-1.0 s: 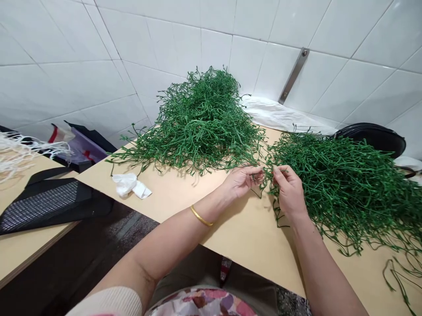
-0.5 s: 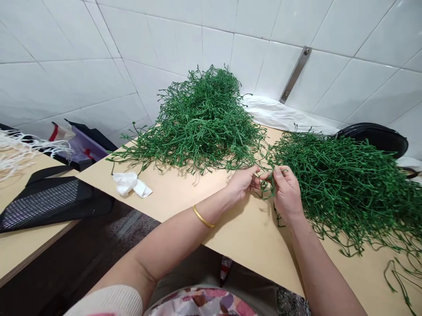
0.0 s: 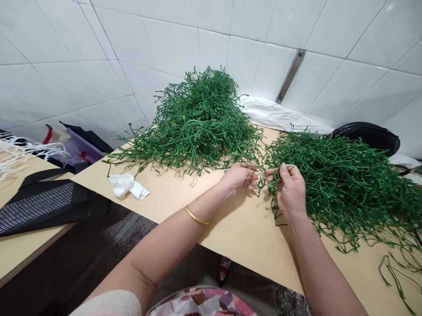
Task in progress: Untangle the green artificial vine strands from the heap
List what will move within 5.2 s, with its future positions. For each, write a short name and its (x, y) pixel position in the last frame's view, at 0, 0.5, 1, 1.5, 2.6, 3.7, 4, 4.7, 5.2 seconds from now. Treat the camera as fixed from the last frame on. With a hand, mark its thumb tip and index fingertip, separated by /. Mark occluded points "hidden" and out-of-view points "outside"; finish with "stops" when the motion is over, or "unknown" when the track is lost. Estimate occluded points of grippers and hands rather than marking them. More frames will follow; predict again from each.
small tangle of green artificial vine strands: (262, 179) (253, 177) (254, 179) (253, 178) (258, 183) (258, 182) (257, 184) (252, 179) (255, 186)
left hand: (258, 178)/(259, 172) (256, 162)/(258, 163) (258, 168)/(260, 170) (259, 168)/(258, 168) (266, 171)/(263, 176) (265, 170)/(262, 168) (266, 170)/(263, 168) (250, 162)/(250, 162) (262, 169)/(259, 170)
right hand: (280, 164)/(281, 170) (258, 175)/(257, 171) (257, 176)/(259, 172) (257, 176)/(256, 170) (267, 172)/(265, 178) (262, 171)/(262, 173) (261, 171)/(262, 175) (266, 171)/(266, 176) (255, 175)/(255, 178)

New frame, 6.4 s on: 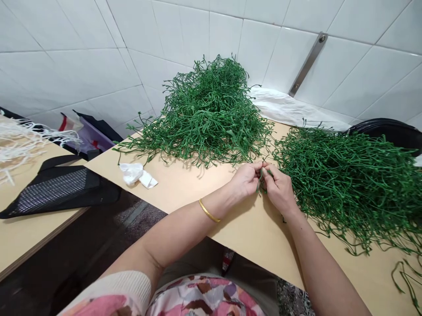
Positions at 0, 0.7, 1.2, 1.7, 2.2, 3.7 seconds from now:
left hand: (264, 163)/(265, 162) (268, 159)/(268, 161) (269, 166)/(274, 167) unknown
right hand: (264, 171)/(260, 176) (273, 163)/(268, 168) (262, 168)/(263, 178) (260, 171)/(264, 180) (290, 153)/(290, 146) (295, 163)/(292, 154)

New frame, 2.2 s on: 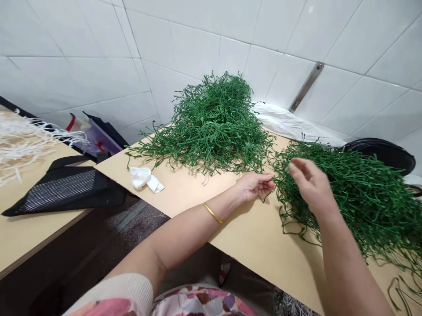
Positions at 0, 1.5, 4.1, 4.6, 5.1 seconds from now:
left hand: (272, 177)/(272, 178) (276, 168)/(288, 177) (272, 184)/(271, 184) (271, 175)/(269, 179) (270, 172)/(267, 173)
right hand: (291, 166)/(291, 159) (295, 176)/(292, 167) (278, 179)/(277, 183) (274, 181)/(270, 181) (271, 181)/(268, 185)

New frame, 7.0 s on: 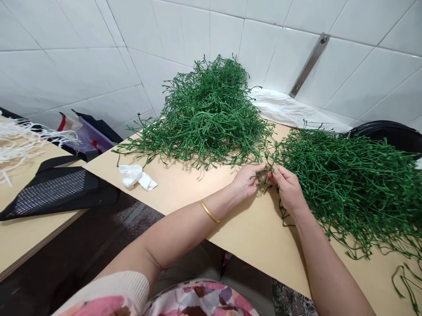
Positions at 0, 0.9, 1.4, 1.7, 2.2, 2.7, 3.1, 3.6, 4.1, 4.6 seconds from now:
left hand: (269, 167)/(269, 166) (266, 163)/(269, 163) (267, 163)/(269, 163) (267, 164)/(270, 164) (262, 159)/(263, 160) (268, 162)/(263, 162) (269, 163)/(261, 163) (273, 165)/(262, 165) (272, 168)/(267, 171) (270, 169)/(269, 172)
right hand: (272, 170)/(271, 180) (268, 171)/(266, 179) (270, 174)/(267, 176) (268, 174)/(265, 179) (270, 179)/(268, 188) (288, 171)/(278, 164) (270, 176)/(263, 169) (268, 175)/(265, 179) (268, 178)/(268, 180) (272, 177)/(272, 177)

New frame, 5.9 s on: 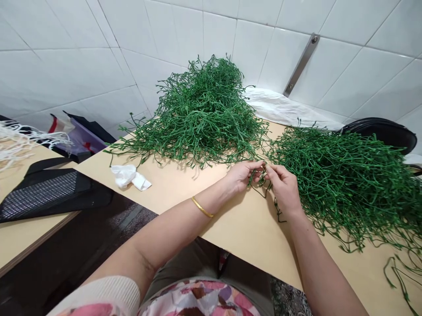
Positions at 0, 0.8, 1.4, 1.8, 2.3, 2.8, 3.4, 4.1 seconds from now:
left hand: (265, 163)/(264, 166) (273, 166)/(269, 171) (271, 164)/(263, 168) (269, 167)/(267, 173) (263, 162)/(260, 167) (263, 162)/(259, 166) (262, 162)/(255, 167) (263, 163)/(260, 168)

